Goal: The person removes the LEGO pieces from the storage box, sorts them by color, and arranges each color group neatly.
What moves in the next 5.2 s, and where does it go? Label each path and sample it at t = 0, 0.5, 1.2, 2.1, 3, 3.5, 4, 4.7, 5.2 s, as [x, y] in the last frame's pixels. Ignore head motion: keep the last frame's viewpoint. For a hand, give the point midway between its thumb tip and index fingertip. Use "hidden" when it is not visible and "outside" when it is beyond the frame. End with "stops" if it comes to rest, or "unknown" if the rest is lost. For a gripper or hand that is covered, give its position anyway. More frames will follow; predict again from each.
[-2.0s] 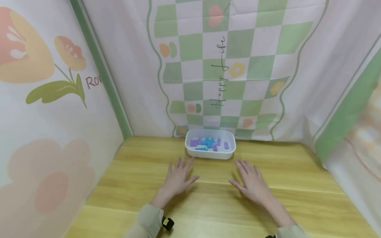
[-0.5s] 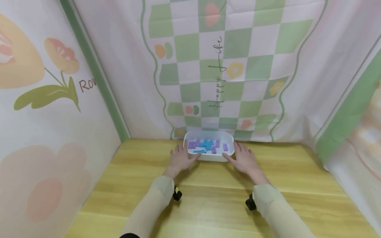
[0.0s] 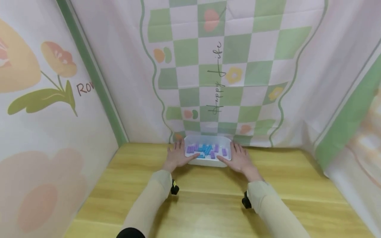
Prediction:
white plastic storage box: [207, 151] [205, 152] [197, 162] [194, 166] [191, 168] stops
long blue LEGO wheeled base: [207, 150] [205, 152] [198, 161] [195, 166] [193, 167] [193, 167] [192, 169] [197, 168] [215, 161]
long blue LEGO wheeled base: [201, 156] [199, 158] [188, 170] [184, 174] [180, 176] stops
blue rectangular LEGO brick: [204, 147] [202, 149] [194, 158] [190, 162] [186, 164] stops
small square blue LEGO brick: [200, 149] [197, 151] [189, 161] [186, 164] [183, 167] stops
left hand: [198, 145] [196, 148] [186, 160] unknown
right hand: [233, 148] [231, 151] [224, 160] [221, 166] [208, 163] [201, 166] [198, 171] [201, 169] [220, 161]

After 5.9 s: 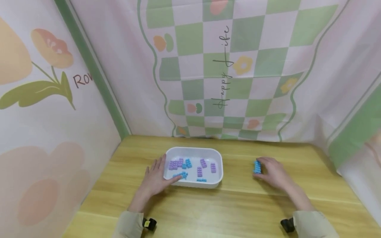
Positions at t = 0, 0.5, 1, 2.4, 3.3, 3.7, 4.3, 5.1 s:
long blue LEGO wheeled base: [181, 175] [181, 175] [181, 175] [180, 177] [184, 175] [183, 172] [187, 168] [202, 163]
right hand: [262, 167] [264, 167] [231, 159] [191, 177] [189, 178] [191, 173] [192, 170] [205, 163]

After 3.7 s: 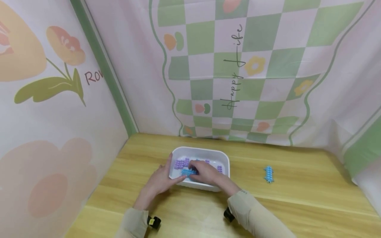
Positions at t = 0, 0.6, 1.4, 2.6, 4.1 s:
long blue LEGO wheeled base: [189, 172] [194, 169] [208, 164] [251, 165] [269, 172]
right hand: [197, 173] [198, 170] [212, 165] [256, 166] [281, 169]

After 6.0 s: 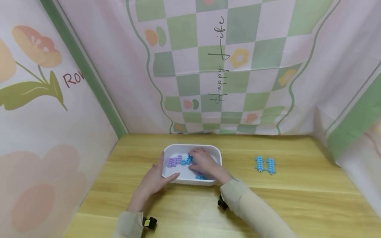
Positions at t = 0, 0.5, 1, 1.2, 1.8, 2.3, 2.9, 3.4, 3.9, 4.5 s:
blue rectangular LEGO brick: [189, 160] [190, 161] [189, 163] [191, 163] [204, 161] [225, 160] [267, 162] [282, 166] stops
right hand: [197, 161] [197, 162] [196, 163] [198, 163] [212, 161] [233, 160] [273, 163] [289, 166] stops

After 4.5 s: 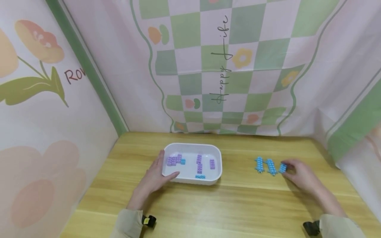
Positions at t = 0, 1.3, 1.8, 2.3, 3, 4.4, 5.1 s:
small square blue LEGO brick: [183, 161] [183, 161] [183, 161] [184, 163] [185, 167] [250, 166] [286, 171]
right hand: [290, 167] [220, 157] [197, 163] [190, 165] [192, 166] [257, 165] [293, 171]

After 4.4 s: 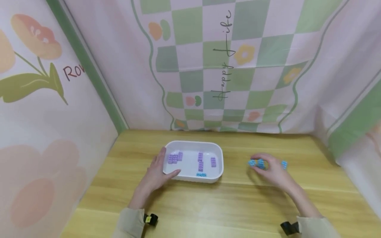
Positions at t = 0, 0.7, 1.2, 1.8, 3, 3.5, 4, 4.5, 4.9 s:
small square blue LEGO brick: [252, 163] [287, 168] [293, 169] stops
right hand: [259, 163] [294, 168] [300, 168] [297, 168] [233, 158] [214, 167] [211, 173] [206, 172] [204, 171]

